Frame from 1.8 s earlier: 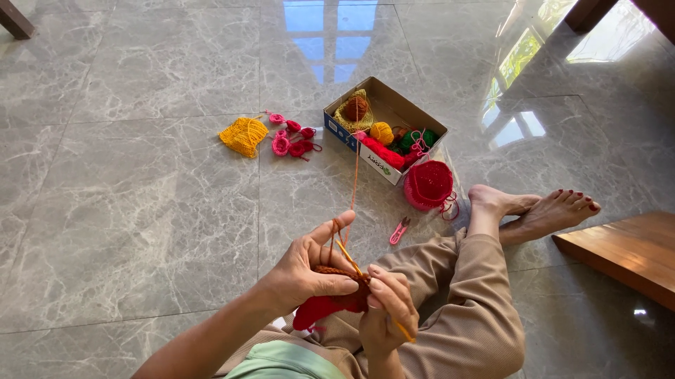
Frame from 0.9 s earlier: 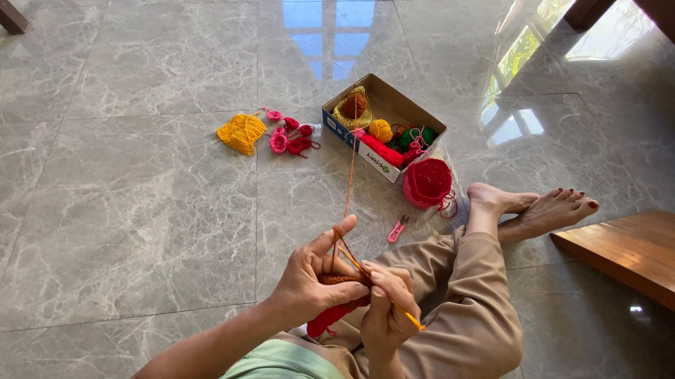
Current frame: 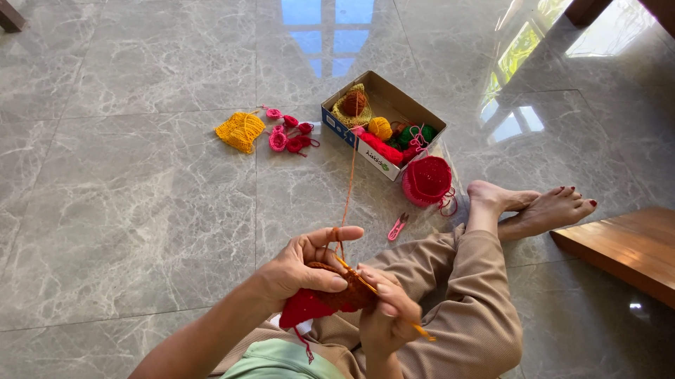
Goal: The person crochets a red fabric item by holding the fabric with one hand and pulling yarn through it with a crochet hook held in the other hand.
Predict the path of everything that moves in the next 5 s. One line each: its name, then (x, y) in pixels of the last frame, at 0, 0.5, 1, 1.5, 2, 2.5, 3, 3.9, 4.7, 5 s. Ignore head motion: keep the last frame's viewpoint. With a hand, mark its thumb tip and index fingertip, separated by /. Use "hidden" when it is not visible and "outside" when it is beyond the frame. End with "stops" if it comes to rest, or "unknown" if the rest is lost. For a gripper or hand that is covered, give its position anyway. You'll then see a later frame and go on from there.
orange crochet hook: (383, 297) (405, 292) (380, 292) (388, 293) (392, 298) (402, 279) (401, 307) (405, 301) (407, 311) (403, 296)
red and brown crocheted piece: (327, 298) (319, 303) (337, 295) (342, 301) (341, 298) (336, 303) (340, 294) (324, 296) (322, 294) (331, 295)
left hand: (336, 287)/(356, 234) (330, 295)/(354, 255) (346, 286)/(356, 227) (353, 293)/(345, 208) (351, 285)/(330, 201) (336, 280)/(343, 213) (332, 279)/(338, 214) (328, 279)/(340, 216) (330, 281)/(348, 231) (345, 283)/(355, 229)
right hand: (386, 309)/(383, 293) (429, 295)/(411, 287) (385, 299)/(383, 291) (393, 299)/(390, 288) (383, 289)/(387, 280) (427, 284)/(406, 277) (399, 306)/(397, 298) (402, 318)/(395, 300) (416, 315)/(410, 305) (422, 313)/(406, 293)

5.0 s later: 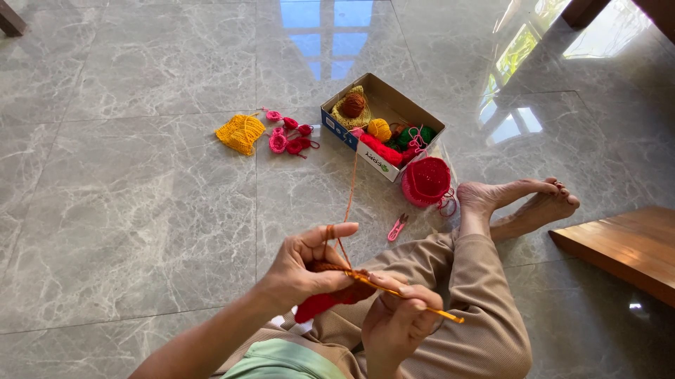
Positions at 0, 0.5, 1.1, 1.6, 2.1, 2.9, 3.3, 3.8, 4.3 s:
orange crochet hook: (403, 296) (365, 287) (404, 300) (406, 295) (382, 273) (393, 283) (391, 290) (372, 291) (377, 296)
red and brown crocheted piece: (331, 295) (328, 301) (315, 293) (316, 297) (332, 293) (330, 301) (334, 302) stops
left hand: (345, 283)/(355, 229) (352, 289)/(354, 219) (327, 285)/(348, 239) (327, 286)/(353, 243) (352, 285)/(354, 219) (341, 293)/(352, 234) (344, 297)/(352, 229) (350, 294)/(350, 237) (349, 291)/(356, 244)
right hand: (422, 312)/(406, 292) (364, 286)/(362, 285) (414, 305)/(404, 294) (417, 301)/(406, 291) (399, 281)/(384, 270) (411, 290)/(396, 280) (409, 296)/(396, 285) (370, 296)/(370, 288) (379, 300)/(377, 294)

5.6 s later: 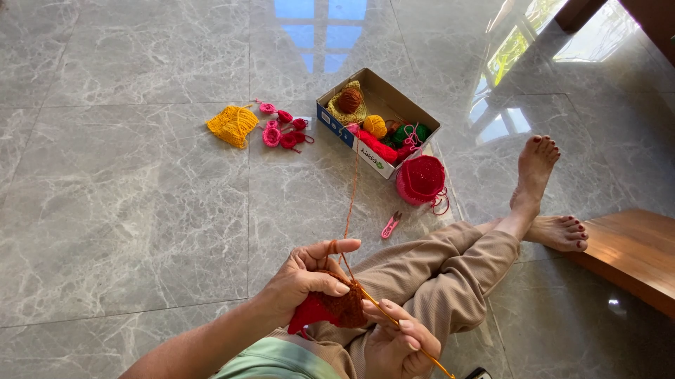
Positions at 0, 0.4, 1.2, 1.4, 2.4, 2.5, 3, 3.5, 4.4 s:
orange crochet hook: (403, 330) (407, 331) (399, 326) (400, 331) (411, 325) (411, 328) (412, 325) (392, 290) (385, 272)
red and brown crocheted piece: (328, 308) (333, 310) (341, 313) (345, 309) (338, 316) (337, 316) (323, 314) (335, 306) (338, 303)
left hand: (340, 291)/(355, 246) (351, 290)/(366, 249) (354, 295)/(361, 235) (357, 298)/(356, 232) (351, 297)/(360, 231) (349, 296)/(360, 232) (337, 303)/(373, 257) (365, 303)/(365, 229) (341, 290)/(352, 237)
right hand: (413, 347)/(407, 328) (416, 352)/(414, 331) (402, 337)/(401, 323) (399, 335)/(398, 322) (422, 344)/(417, 325) (419, 344)/(416, 326) (434, 337)/(419, 322) (413, 302)/(397, 286) (408, 270)/(391, 269)

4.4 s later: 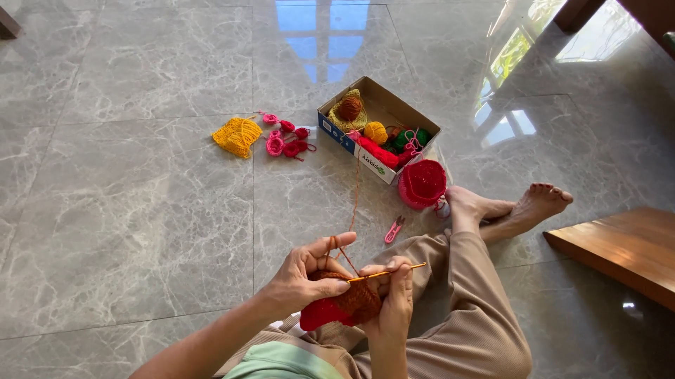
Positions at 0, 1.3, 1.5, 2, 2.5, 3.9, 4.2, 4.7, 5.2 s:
orange crochet hook: (386, 273) (388, 302) (396, 295) (377, 291) (399, 296) (388, 285) (388, 290) (393, 278) (376, 283)
red and brown crocheted piece: (340, 303) (332, 289) (329, 283) (338, 291) (330, 285) (339, 303) (340, 306) (350, 292) (337, 292)
left hand: (342, 290)/(353, 238) (337, 280)/(348, 233) (330, 276)/(346, 243) (347, 276)/(341, 222) (335, 274)/(347, 241) (338, 244)/(336, 225) (332, 252)/(319, 261) (359, 276)/(333, 204) (349, 280)/(338, 214)
right hand: (409, 271)/(393, 270) (388, 306)/(385, 295) (409, 293)/(397, 290) (371, 287)/(369, 280) (403, 295)/(399, 290) (406, 280)/(391, 281) (408, 284)/(392, 285) (411, 285)/(396, 274) (374, 286)/(374, 277)

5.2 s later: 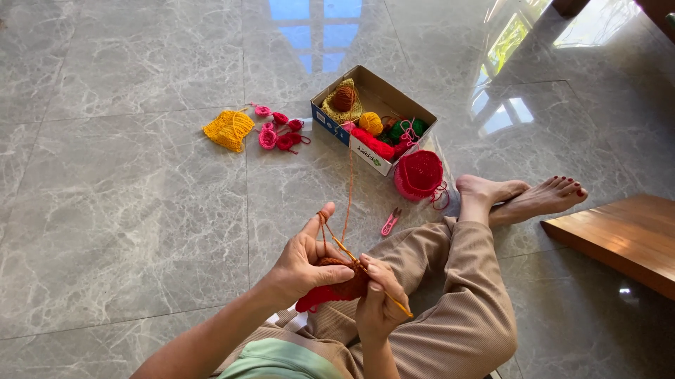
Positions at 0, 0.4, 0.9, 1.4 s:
orange crochet hook: (372, 277) (397, 291) (396, 286) (387, 285)
left hand: (345, 275)/(332, 208) (334, 268)/(338, 207) (348, 280)/(332, 203) (350, 278)/(335, 210)
right hand: (371, 280)/(370, 272) (402, 296)/(396, 284) (409, 296)/(396, 282) (393, 293)/(387, 281)

